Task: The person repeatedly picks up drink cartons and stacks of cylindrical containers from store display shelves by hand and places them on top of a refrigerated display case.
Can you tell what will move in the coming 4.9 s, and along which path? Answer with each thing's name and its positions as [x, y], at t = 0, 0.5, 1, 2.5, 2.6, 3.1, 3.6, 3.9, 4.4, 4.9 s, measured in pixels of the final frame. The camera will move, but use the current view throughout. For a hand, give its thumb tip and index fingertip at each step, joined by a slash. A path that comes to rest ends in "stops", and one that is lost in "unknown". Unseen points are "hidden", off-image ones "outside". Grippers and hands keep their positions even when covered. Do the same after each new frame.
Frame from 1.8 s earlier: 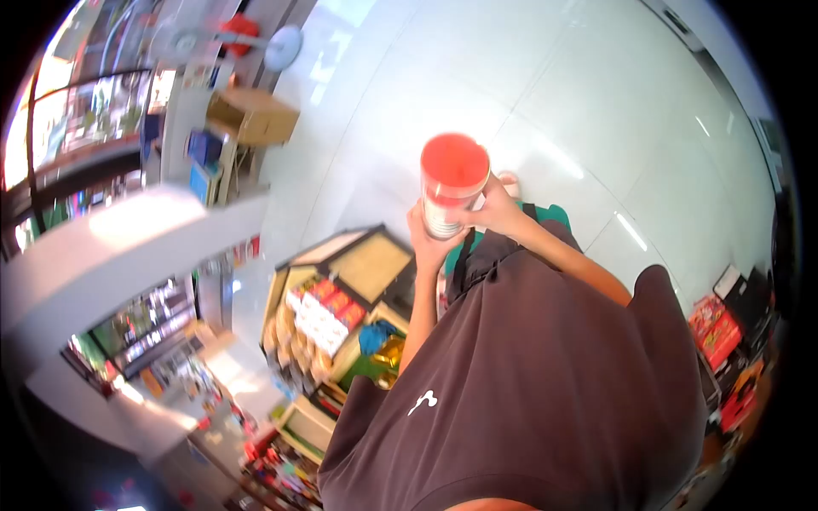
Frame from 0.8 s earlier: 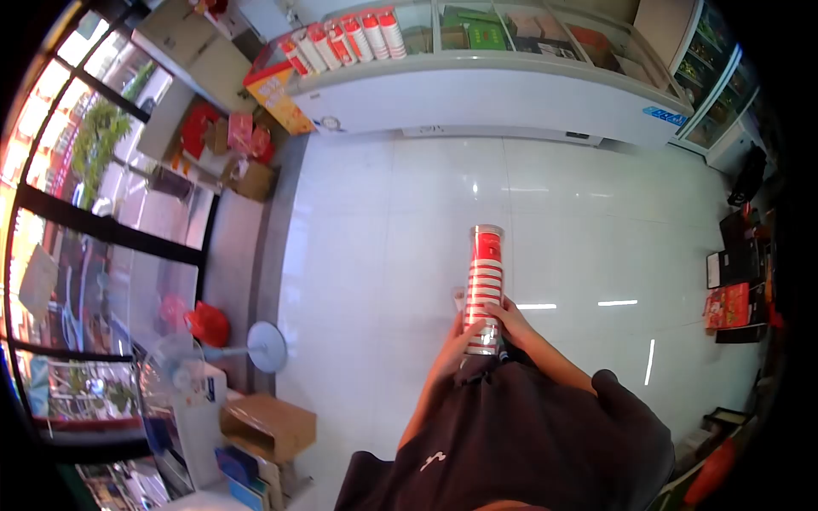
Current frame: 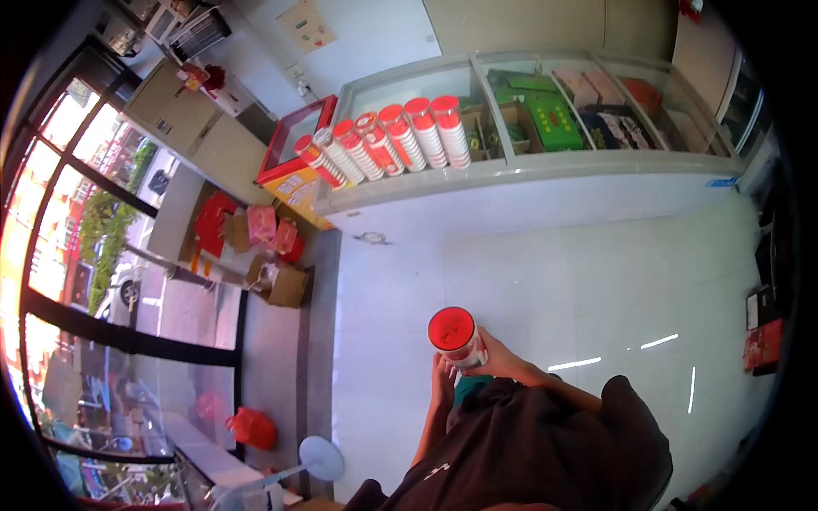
clear tube of red-and-white cups with orange-red top: [460, 342] [493, 173] [486, 129] hidden hidden hidden hidden hidden hidden hidden
left hand: [443, 359]/[442, 348] [473, 199]/[465, 186] [497, 161]/[488, 156] [651, 334]/[651, 326] [661, 333]/[659, 324] [638, 492]/[638, 490] [671, 477]/[671, 467] [667, 500]/[667, 493] unknown
right hand: [467, 374]/[468, 332] [479, 197]/[485, 184] [481, 146]/[483, 141] [528, 404]/[524, 401] [519, 426]/[515, 423] outside outside outside unknown

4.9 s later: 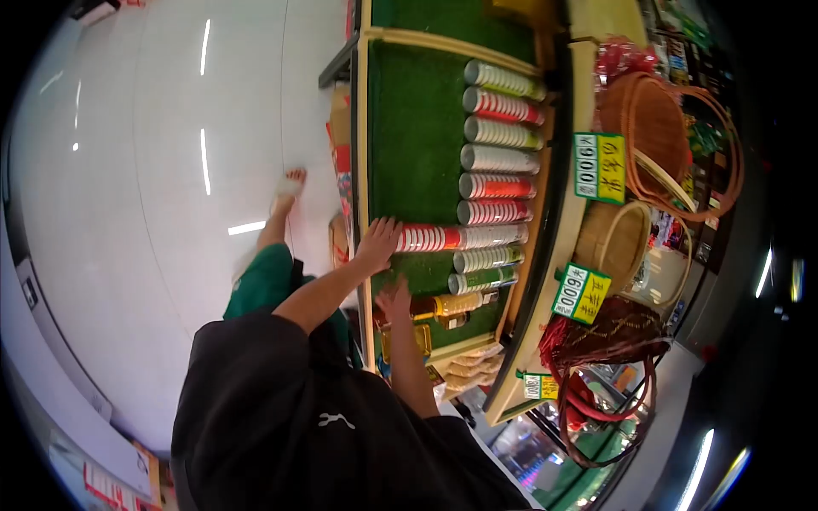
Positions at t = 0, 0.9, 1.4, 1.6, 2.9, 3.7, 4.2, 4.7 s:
clear tube of red-and-white cups with red top: [423, 238] [414, 263] [234, 328] [187, 370] [102, 468] hidden hidden [81, 472]
left hand: [388, 261]/[398, 225] [369, 289]/[374, 268] [248, 362]/[215, 360] [216, 389]/[187, 390] [117, 472]/[114, 478] [80, 469]/[80, 477] [74, 465]/[77, 467] [77, 465]/[79, 467]
right hand: [400, 276]/[393, 279] [391, 270]/[384, 264] [228, 354]/[230, 335] [189, 390]/[190, 373] [118, 480]/[109, 474] unknown

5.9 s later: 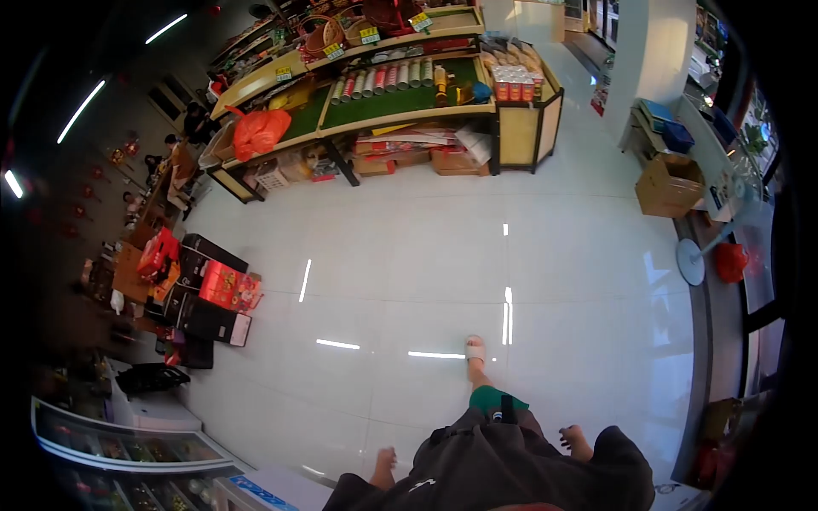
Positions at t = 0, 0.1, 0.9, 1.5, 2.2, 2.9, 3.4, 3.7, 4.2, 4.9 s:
clear tube of lime-green-and-white cups: [337, 91] [337, 91] [337, 91] [337, 91] [337, 91] [336, 97] [326, 106] [330, 108] [338, 109] [421, 173]
left hand: [394, 448]/[394, 453] [409, 456]/[409, 452] [385, 265]/[384, 272] [359, 195]/[358, 202] [335, 120]/[333, 120] [326, 117]/[327, 124] [325, 111]/[327, 121] [333, 101]/[332, 111] [346, 105]/[336, 116] [418, 151]/[429, 176]
right hand: [559, 433]/[562, 436] [549, 394]/[552, 400] [501, 232]/[504, 236] [438, 164]/[441, 170] [344, 100]/[346, 103] [331, 107]/[340, 104] [329, 112]/[331, 114] [346, 110]/[342, 110] [354, 110]/[346, 121] [428, 160]/[422, 179]

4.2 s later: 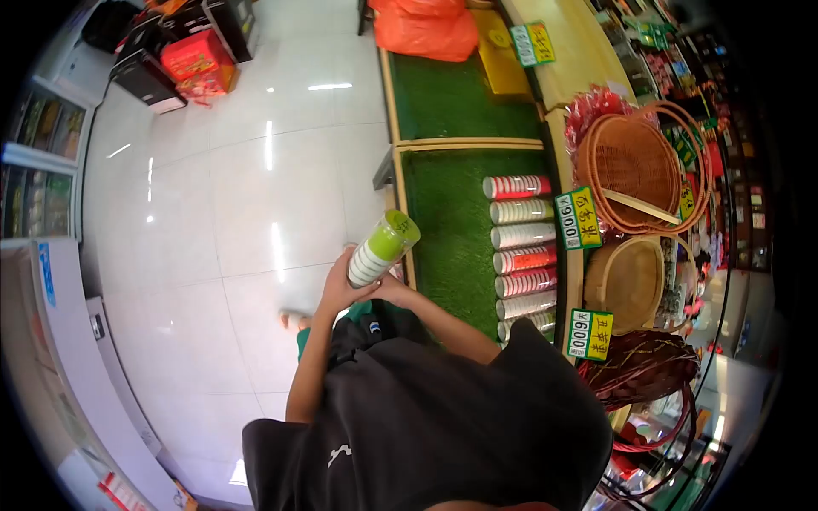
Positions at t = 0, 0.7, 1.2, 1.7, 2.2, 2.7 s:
clear tube of lime-green-and-white cups: [381, 250] [222, 437] [156, 425] [132, 441] [107, 449] [113, 473]
left hand: [376, 285]/[356, 253] [237, 446]/[224, 442] [169, 433]/[167, 432] [137, 439]/[134, 436] [112, 451]/[112, 449] [110, 469]/[112, 469]
right hand: [362, 305]/[357, 269] [249, 438]/[233, 424] [181, 431]/[168, 419] [141, 442]/[134, 430] [117, 452]/[112, 443] [114, 470]/[110, 467]

